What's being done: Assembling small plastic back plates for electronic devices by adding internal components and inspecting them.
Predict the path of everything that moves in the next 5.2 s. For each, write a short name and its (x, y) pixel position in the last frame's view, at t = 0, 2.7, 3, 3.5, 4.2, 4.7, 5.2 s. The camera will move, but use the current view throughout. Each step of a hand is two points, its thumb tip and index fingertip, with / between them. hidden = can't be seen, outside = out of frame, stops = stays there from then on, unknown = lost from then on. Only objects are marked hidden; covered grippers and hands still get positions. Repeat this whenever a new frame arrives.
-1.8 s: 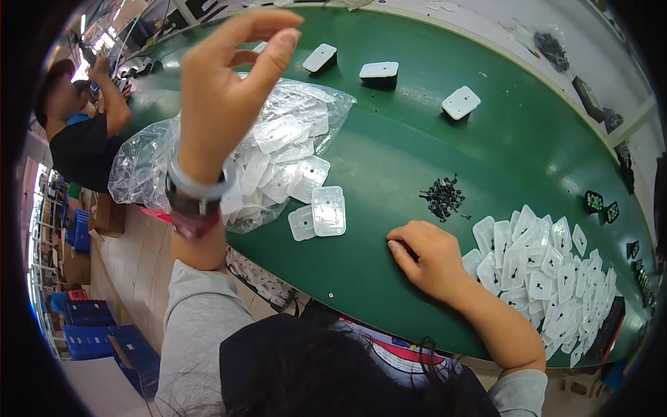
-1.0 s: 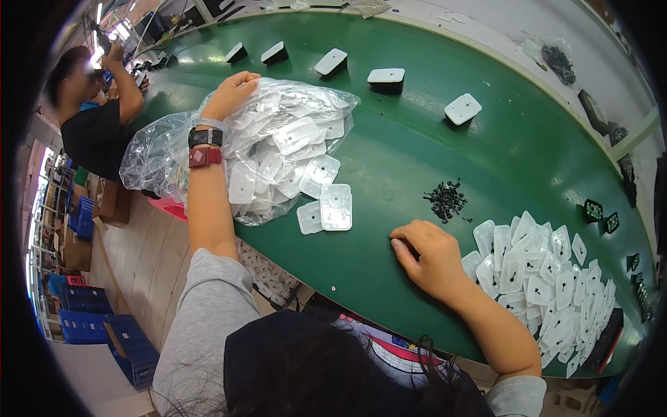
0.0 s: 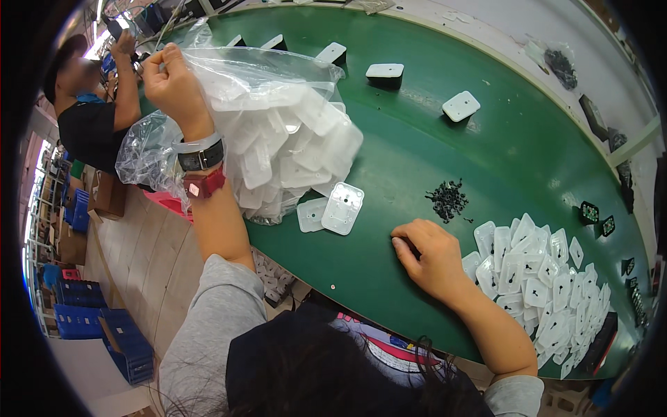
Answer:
white plastic back plate: hidden (417, 132) (429, 163) (422, 166) (425, 160) (433, 159) (448, 180)
small black plastic pin: hidden hidden hidden hidden hidden (468, 220) (470, 192)
left hand: (169, 45)/(177, 51) (414, 137)/(416, 117) (435, 162)/(445, 152) (428, 180)/(439, 151) (435, 173)/(441, 144) (428, 146)/(446, 141) (437, 165)/(458, 159)
right hand: (401, 242)/(400, 237) (397, 244)/(396, 239) (398, 245)/(398, 239) (398, 246)/(397, 239) (477, 226)/(480, 215) (477, 228)/(480, 225) (477, 207)/(478, 198)

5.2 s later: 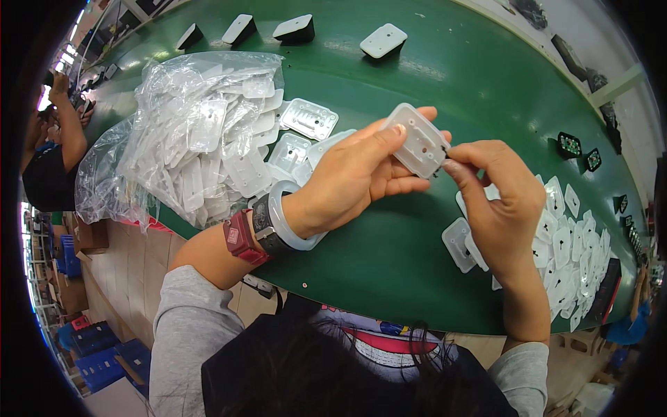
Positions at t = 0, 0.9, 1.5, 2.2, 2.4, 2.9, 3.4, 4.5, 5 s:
white plastic back plate: (415, 141) (418, 158) (417, 160) (419, 159) (423, 163) (430, 171) (432, 169) (435, 140) (441, 146)
small black plastic pin: (445, 152) (426, 163) (427, 161) (428, 162) (428, 164) (434, 171) (434, 170) (439, 129) (445, 136)
left hand: (397, 125)/(424, 113) (411, 166)/(430, 133) (406, 167)/(428, 135) (407, 163)/(430, 130) (410, 169)/(433, 135) (422, 181)/(446, 144) (417, 174)/(437, 140) (412, 161)/(415, 137) (417, 166)/(418, 143)
right hand: (457, 170)/(457, 159) (443, 179)/(438, 161) (441, 178)/(437, 166) (444, 166)/(439, 149) (435, 173)/(427, 163) (435, 177)/(429, 168) (440, 181)/(432, 170) (454, 182)/(463, 110) (446, 191)/(467, 108)

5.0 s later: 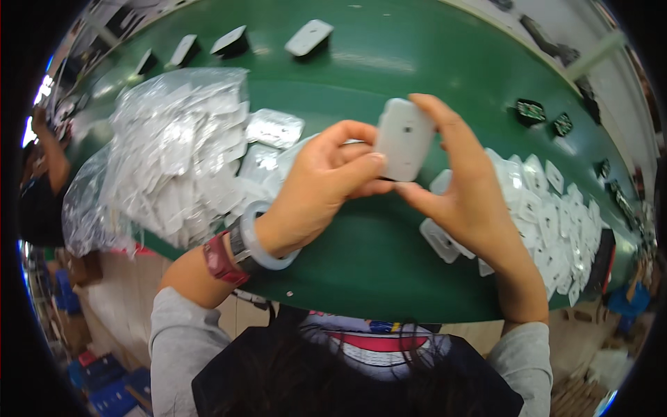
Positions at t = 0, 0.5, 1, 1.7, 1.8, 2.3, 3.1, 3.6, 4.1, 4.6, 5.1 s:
white plastic back plate: (403, 140) (532, 101) (518, 91) (346, 136) (353, 128) (348, 143) (356, 148) (364, 156) (354, 154) (397, 52) (382, 49)
black device housing with circuit board: (529, 112) (524, 113) (519, 105) (345, 133) (342, 131) (343, 140) (349, 149) (357, 155) (356, 152) (405, 65) (388, 60)
left hand: (380, 163)/(381, 140) (373, 162)/(381, 141) (373, 157)/(381, 138) (391, 175)/(386, 98) (388, 175)/(379, 92) (390, 173)/(383, 99) (392, 170)/(389, 110) (399, 185)/(396, 118) (396, 184)/(388, 120) (387, 176)/(389, 131) (383, 179)/(397, 152)
right hand: (416, 183)/(425, 98) (521, 108)/(542, 105) (508, 107)/(530, 97) (402, 180)/(408, 90) (409, 178)/(418, 90) (397, 188)/(398, 103) (395, 173)/(395, 120) (399, 165)/(391, 131) (408, 147)/(403, 119) (415, 51)/(421, 55) (432, 47)/(436, 47)

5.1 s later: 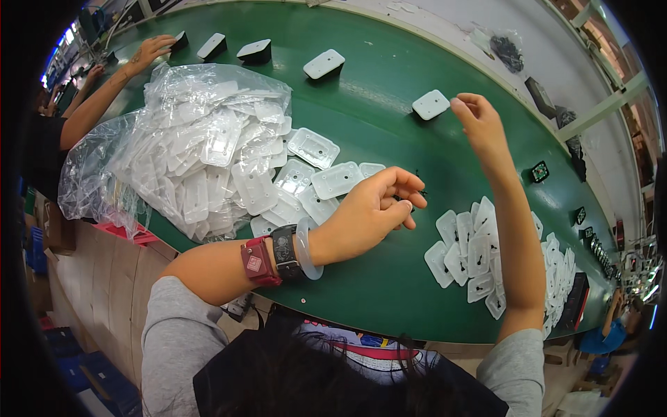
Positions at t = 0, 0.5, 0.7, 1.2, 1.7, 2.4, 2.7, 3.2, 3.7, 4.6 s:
white plastic back plate: (371, 170) (371, 170) (371, 170) (379, 188) (404, 166) (413, 169) (410, 177) (407, 179) (412, 183) (414, 180)
small black plastic pin: hidden hidden hidden hidden (415, 173) (440, 167) (413, 175) (406, 182) (412, 187) (415, 182)
left hand: (404, 209)/(417, 188) (373, 170)/(377, 144) (361, 186)/(359, 149) (367, 206)/(366, 172) (390, 170)/(383, 148) (392, 168)/(399, 157) (395, 179)/(403, 166) (395, 182)/(402, 167) (395, 186)/(403, 175) (397, 190)/(402, 179)
right hand: (454, 105)/(456, 104) (443, 184)/(442, 177) (434, 196)/(433, 190) (431, 200)/(430, 194) (429, 186)/(427, 178) (437, 179)/(433, 172) (425, 188)/(417, 181) (423, 197)/(415, 186) (418, 193)/(412, 183) (434, 188)/(430, 174)

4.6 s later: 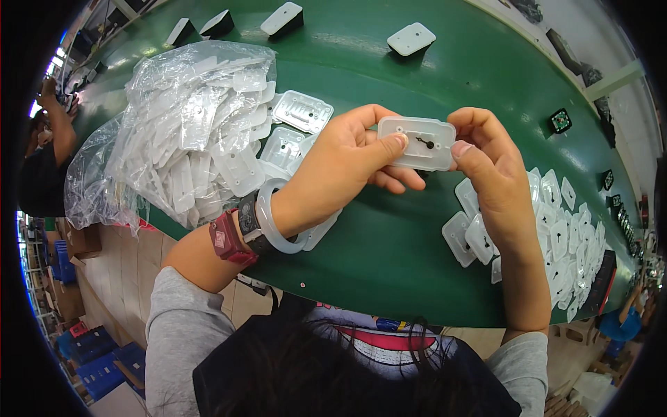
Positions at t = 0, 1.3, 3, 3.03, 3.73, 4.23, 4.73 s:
white plastic back plate: (416, 143) (429, 156) (431, 153) (432, 153) (427, 161) (419, 159) (421, 163)
black device housing with circuit board: (559, 121) (559, 121) (423, 141) (423, 140) (406, 143) (406, 153) (407, 154)
small black plastic pin: (426, 143) (446, 158) hidden hidden hidden hidden hidden
left hand: (404, 154)/(411, 140) (385, 160)/(403, 163) (415, 162)/(408, 127) (417, 160)/(409, 118) (427, 187)/(429, 116) (418, 183)/(423, 122) (423, 186)/(433, 123)
right hand: (450, 151)/(445, 132) (464, 178)/(466, 119) (414, 189)/(437, 108) (414, 189)/(437, 108) (409, 191)/(435, 112) (399, 202)/(429, 110) (428, 169)/(436, 112)

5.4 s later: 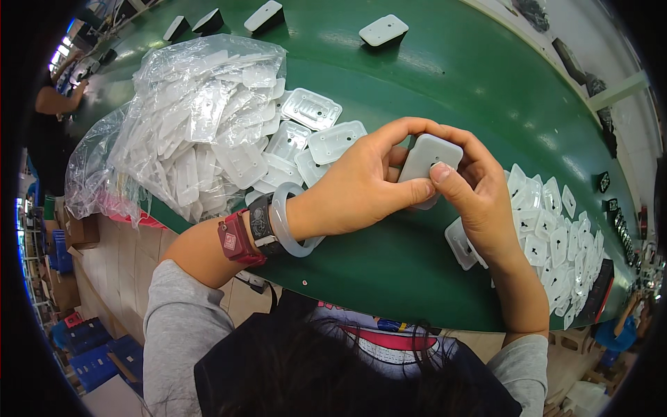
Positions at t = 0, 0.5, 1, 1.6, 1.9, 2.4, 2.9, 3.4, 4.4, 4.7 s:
white plastic back plate: (428, 170) (473, 103) (483, 79) (483, 77) (477, 77) (441, 163) (440, 154) (440, 155) (479, 74) (477, 73)
black device housing with circuit board: (420, 164) (478, 113) (483, 90) (483, 91) (485, 84) (444, 138) (441, 126) (436, 145) (481, 87) (477, 85)
left hand: (430, 195)/(437, 137) (422, 186)/(425, 120) (416, 178)/(426, 132) (413, 174)/(428, 152) (414, 174)/(427, 152) (420, 164)/(426, 97) (421, 183)/(428, 103) (418, 187)/(420, 115) (408, 173)/(424, 132) (409, 174)/(426, 145)
right hand: (434, 172)/(429, 137) (485, 100)/(479, 92) (490, 73)/(486, 81) (485, 77)/(490, 76) (473, 88)/(482, 65) (442, 170)/(453, 108) (444, 182)/(443, 115) (446, 159)/(439, 116) (483, 69)/(485, 77) (482, 72)/(490, 72)

